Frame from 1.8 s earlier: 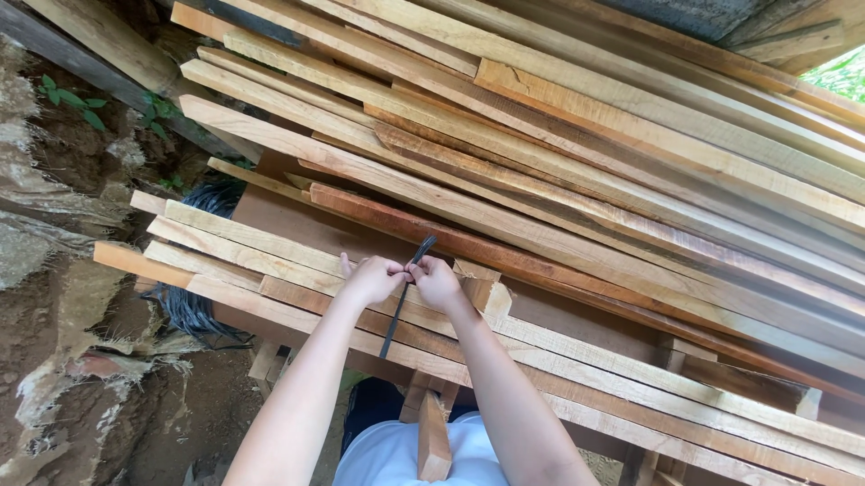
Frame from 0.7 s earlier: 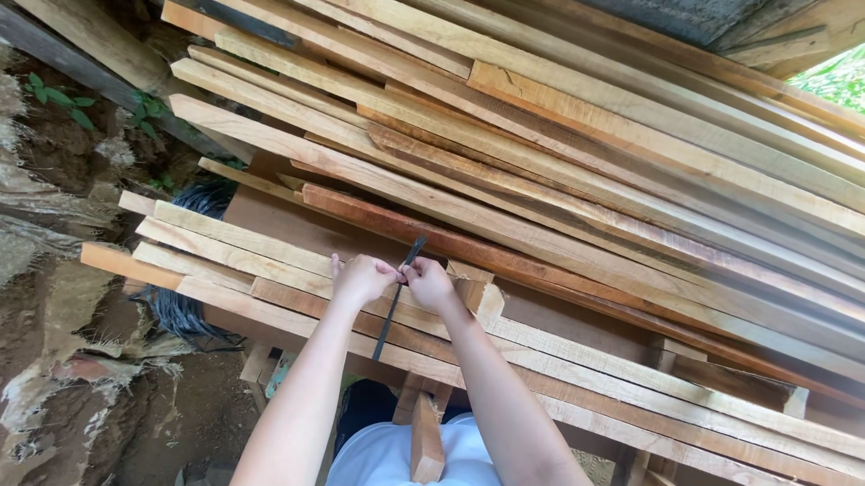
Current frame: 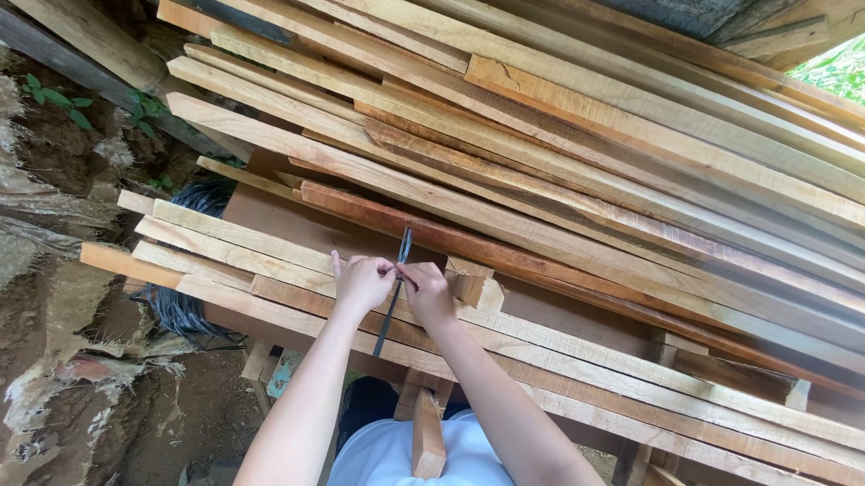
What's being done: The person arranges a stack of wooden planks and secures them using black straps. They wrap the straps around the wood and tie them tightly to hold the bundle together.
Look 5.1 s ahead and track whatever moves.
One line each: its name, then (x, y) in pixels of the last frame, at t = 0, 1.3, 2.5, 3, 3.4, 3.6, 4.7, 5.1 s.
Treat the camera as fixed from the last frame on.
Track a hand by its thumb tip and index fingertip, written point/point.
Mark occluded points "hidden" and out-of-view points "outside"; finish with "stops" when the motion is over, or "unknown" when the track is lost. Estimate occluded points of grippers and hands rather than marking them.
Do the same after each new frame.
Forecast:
left hand: (393, 272)/(393, 273) (397, 273)/(398, 273) (401, 265)/(401, 270) (401, 256)/(402, 260) (404, 248)/(403, 249) (399, 276)/(393, 272) (386, 301)/(378, 275) (390, 299)/(378, 272)
right hand: (403, 275)/(394, 269) (403, 283)/(405, 278) (409, 283)/(414, 284) (406, 289)/(413, 294) (404, 271)/(406, 272) (401, 258)/(399, 262) (387, 370)/(415, 294) (390, 367)/(415, 287)

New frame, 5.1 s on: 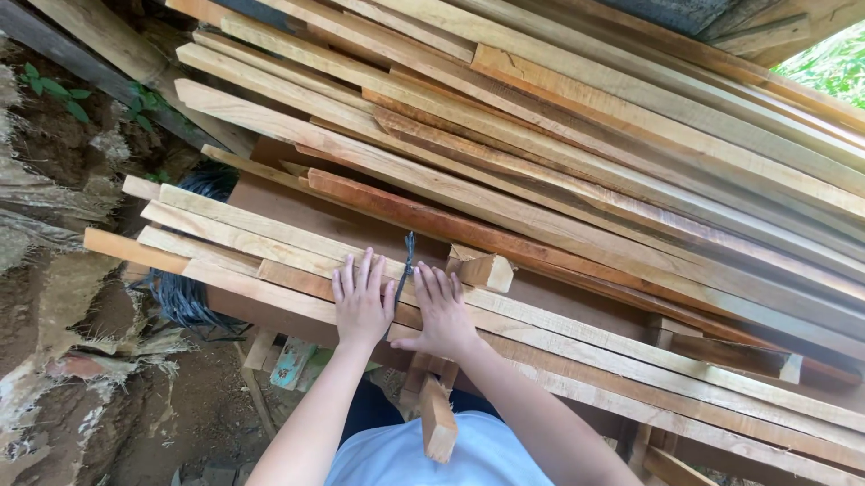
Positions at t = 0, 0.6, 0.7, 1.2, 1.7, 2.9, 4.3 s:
black tie strap: hidden hidden hidden hidden hidden (435, 395) (659, 386)
left hand: (393, 284)/(382, 257) (260, 304)/(262, 300) (217, 305)/(224, 299) (136, 279)/(129, 270) (152, 267)/(152, 268) (423, 345)/(423, 340) (584, 419)/(616, 358)
right hand: (395, 350)/(418, 272) (291, 300)/(293, 275) (246, 312)/(250, 289) (153, 304)/(162, 294) (141, 301)/(149, 293) (443, 344)/(435, 334) (661, 401)/(660, 396)

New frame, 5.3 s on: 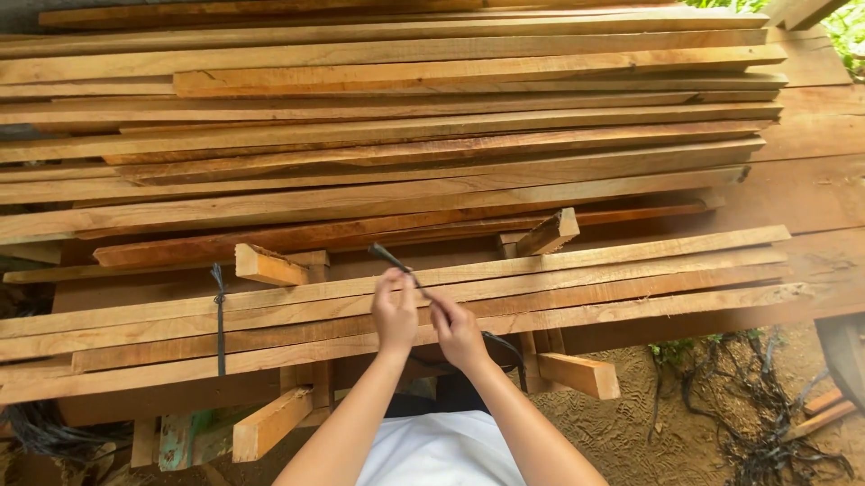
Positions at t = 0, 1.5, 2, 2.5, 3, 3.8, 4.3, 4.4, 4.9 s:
black tie strap: (430, 297) (471, 253) (474, 291) (483, 299) (459, 248) (477, 283) (465, 271) (465, 270) (464, 255)
left hand: (427, 293)/(424, 294) (466, 222)/(472, 235) (477, 258)/(478, 256) (466, 281)/(471, 249) (460, 259)/(455, 261) (456, 255)/(461, 267) (458, 258)/(462, 270) (458, 258)/(464, 267) (451, 262)/(457, 255)
right hand: (431, 319)/(435, 304) (474, 354)/(478, 357) (472, 300)/(484, 275) (481, 269)/(475, 277) (481, 322)/(487, 329) (477, 247)/(469, 254) (471, 260)/(469, 264) (454, 286)/(459, 281) (470, 267)/(463, 275)

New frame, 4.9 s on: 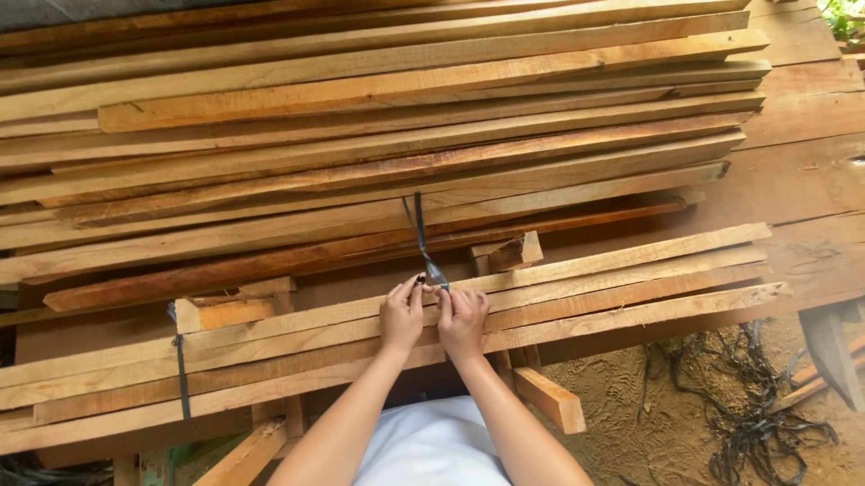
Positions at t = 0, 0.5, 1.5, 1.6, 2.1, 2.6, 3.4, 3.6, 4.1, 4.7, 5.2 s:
black tie strap: (434, 277) (427, 275) (428, 269) (429, 271) (428, 278) (430, 282) (429, 280) (428, 281) (422, 268) (427, 294) (429, 277)
left hand: (419, 286)/(426, 277) (418, 301)/(422, 294) (432, 264)/(433, 264) (431, 255)/(431, 258) (414, 260)/(419, 268) (426, 262)/(430, 262) (426, 274)/(427, 269) (425, 272)/(422, 271) (416, 252)/(418, 267) (418, 245)/(425, 259) (432, 272)/(432, 283)
right hand: (441, 289)/(434, 297) (433, 283)/(432, 288) (424, 274)/(425, 284) (427, 268)/(423, 280) (424, 264)/(428, 284) (429, 258)/(429, 275) (437, 282)/(430, 279) (432, 289)/(426, 285) (429, 274)/(422, 274) (426, 314)/(426, 315) (438, 288)/(431, 300)

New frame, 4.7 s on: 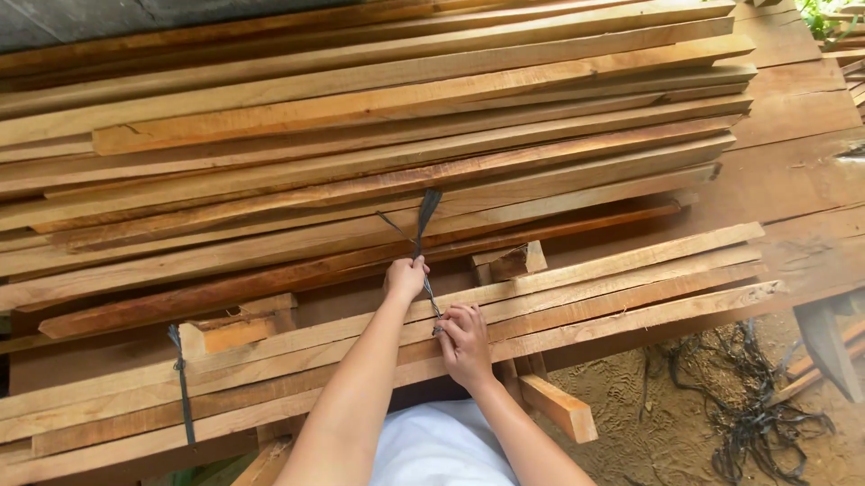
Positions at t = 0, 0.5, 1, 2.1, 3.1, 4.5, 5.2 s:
black tie strap: (434, 308) (435, 291) (438, 307) (435, 304) (435, 284) (443, 295) (441, 300)
left hand: (422, 258)/(429, 272) (438, 286)/(438, 297) (435, 280)/(440, 290) (429, 277)/(437, 285) (426, 275)/(442, 267) (433, 293)/(435, 291) (435, 293)/(435, 291)
right hand: (434, 329)/(434, 329) (445, 302)/(439, 314) (441, 320)/(435, 333) (436, 323)/(430, 333) (434, 285)/(432, 295) (446, 294)/(442, 290) (443, 292)/(444, 285)

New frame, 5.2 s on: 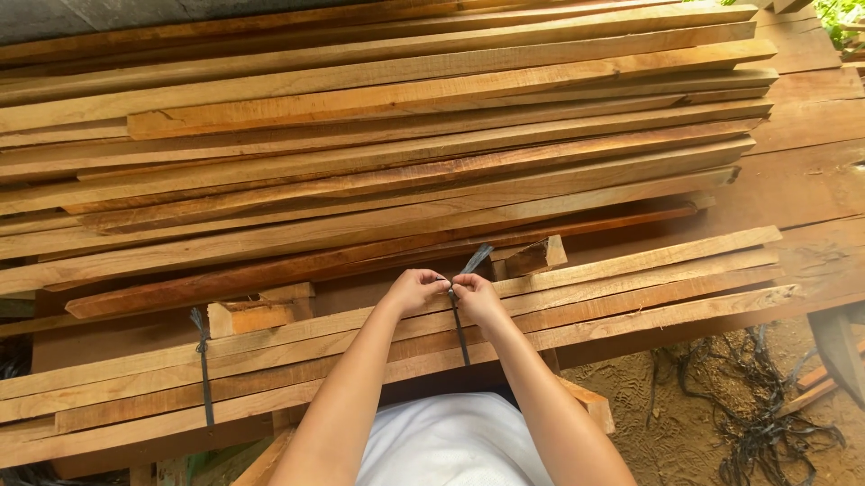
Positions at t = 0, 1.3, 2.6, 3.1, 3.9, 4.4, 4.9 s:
black tie strap: (453, 296) (450, 295) (451, 293) (448, 293) (461, 318) stops
left hand: (446, 289)/(446, 286) (449, 258)/(442, 265) (454, 276)/(449, 276) (446, 277)/(444, 278) (409, 346)/(393, 318) (408, 354)/(390, 324) (404, 353)/(386, 324)
right hand: (454, 287)/(455, 281) (437, 304)/(454, 312) (448, 305)/(455, 305) (447, 299)/(452, 312) (412, 293)/(426, 293) (397, 349)/(419, 311) (394, 346)/(414, 306)

